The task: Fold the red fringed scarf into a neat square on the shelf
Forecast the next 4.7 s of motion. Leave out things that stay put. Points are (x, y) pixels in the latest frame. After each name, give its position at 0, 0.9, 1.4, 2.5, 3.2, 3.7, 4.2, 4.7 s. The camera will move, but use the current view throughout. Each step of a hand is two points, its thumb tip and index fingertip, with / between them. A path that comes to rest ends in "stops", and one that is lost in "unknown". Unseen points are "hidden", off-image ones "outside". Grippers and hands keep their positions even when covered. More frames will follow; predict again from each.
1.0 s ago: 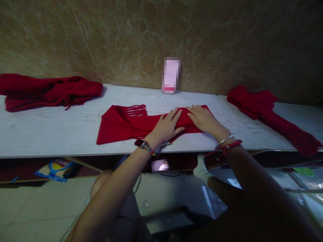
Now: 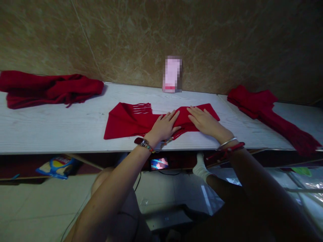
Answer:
red fringed scarf: (159, 120) (160, 120) (160, 120) (161, 119) (161, 119) (162, 119) (170, 118) (188, 117)
right hand: (190, 116)/(186, 108) (193, 116)/(189, 108) (210, 116)/(205, 110) (216, 114)/(212, 106) (206, 115)/(201, 110) (201, 117)/(196, 106) (201, 119)/(196, 111) (216, 116)/(210, 110)

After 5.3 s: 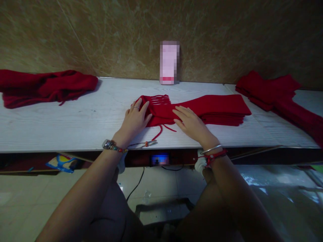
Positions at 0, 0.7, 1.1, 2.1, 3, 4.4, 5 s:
red fringed scarf: (190, 110) (189, 109) (189, 109) (196, 112) (191, 113) (187, 114) (183, 114)
left hand: (150, 114)/(149, 102) (149, 113)/(144, 100) (140, 111)/(136, 93) (159, 114)/(162, 98) (126, 100)/(126, 89) (116, 105)/(121, 91) (132, 113)/(141, 107)
right hand: (175, 120)/(170, 111) (167, 122)/(161, 113) (167, 122)/(162, 115) (197, 113)/(192, 106) (188, 118)/(186, 112) (179, 120)/(174, 114) (179, 120)/(173, 113)

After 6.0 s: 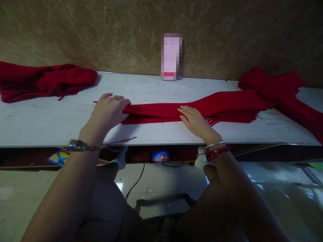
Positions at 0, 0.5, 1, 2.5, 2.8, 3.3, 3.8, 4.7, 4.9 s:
left hand: (126, 111)/(131, 109) (124, 117)/(128, 111) (125, 117)/(134, 109) (127, 119)/(140, 111) (134, 119)/(143, 112) (137, 119)/(144, 111) (137, 119)/(145, 112) (141, 123)/(145, 117) (142, 119)/(146, 115)
right hand: (181, 116)/(175, 110) (181, 116)/(175, 110) (179, 116)/(173, 108) (182, 118)/(171, 113) (181, 118)/(171, 114) (181, 118)/(172, 114) (180, 118)/(170, 113) (181, 119)/(171, 116) (181, 119)/(170, 117)

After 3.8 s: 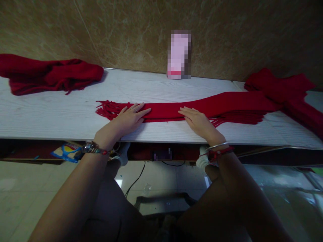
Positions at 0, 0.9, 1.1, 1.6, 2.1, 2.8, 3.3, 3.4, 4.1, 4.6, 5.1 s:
left hand: (143, 116)/(150, 109) (147, 120)/(150, 114) (148, 116)/(151, 113) (156, 117)/(159, 110) (162, 123)/(166, 117) (156, 114)/(155, 108) (136, 113)/(135, 103) (134, 113)/(132, 104) (137, 118)/(146, 113) (131, 112)/(139, 108) (97, 111)/(109, 104)
right hand: (185, 116)/(175, 112) (186, 118)/(176, 115) (187, 118)/(175, 115) (186, 117)/(175, 116) (186, 119)/(175, 116) (175, 116)/(171, 107) (175, 114)/(172, 105) (170, 114)/(166, 103) (161, 120)/(157, 110) (162, 119)/(159, 111) (163, 119)/(160, 112)

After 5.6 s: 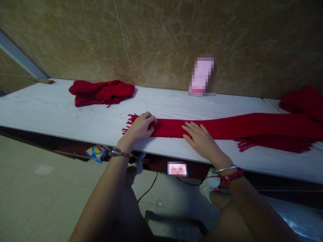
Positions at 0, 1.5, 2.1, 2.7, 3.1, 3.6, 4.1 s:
left hand: (151, 127)/(155, 126) (140, 119)/(140, 122) (148, 119)/(145, 119) (149, 117)/(145, 118) (134, 114)/(126, 115) (131, 115)/(129, 116) (143, 117)/(140, 117)

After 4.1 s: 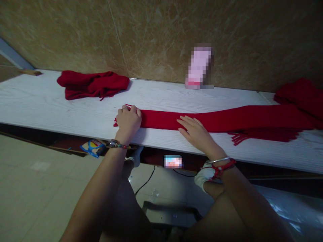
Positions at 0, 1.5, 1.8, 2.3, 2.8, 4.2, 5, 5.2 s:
left hand: (137, 110)/(134, 110) (139, 115)/(134, 116) (139, 117)/(132, 118) (136, 114)/(130, 113) (114, 118)/(114, 115) (166, 123)/(163, 111) (136, 120)/(148, 114) (133, 125)/(146, 117)
right hand: (179, 129)/(175, 121) (178, 129)/(171, 123) (176, 132)/(169, 124) (177, 131)/(170, 124) (177, 131)/(170, 124) (186, 124)/(183, 115) (180, 127)/(167, 121) (182, 128)/(167, 123)

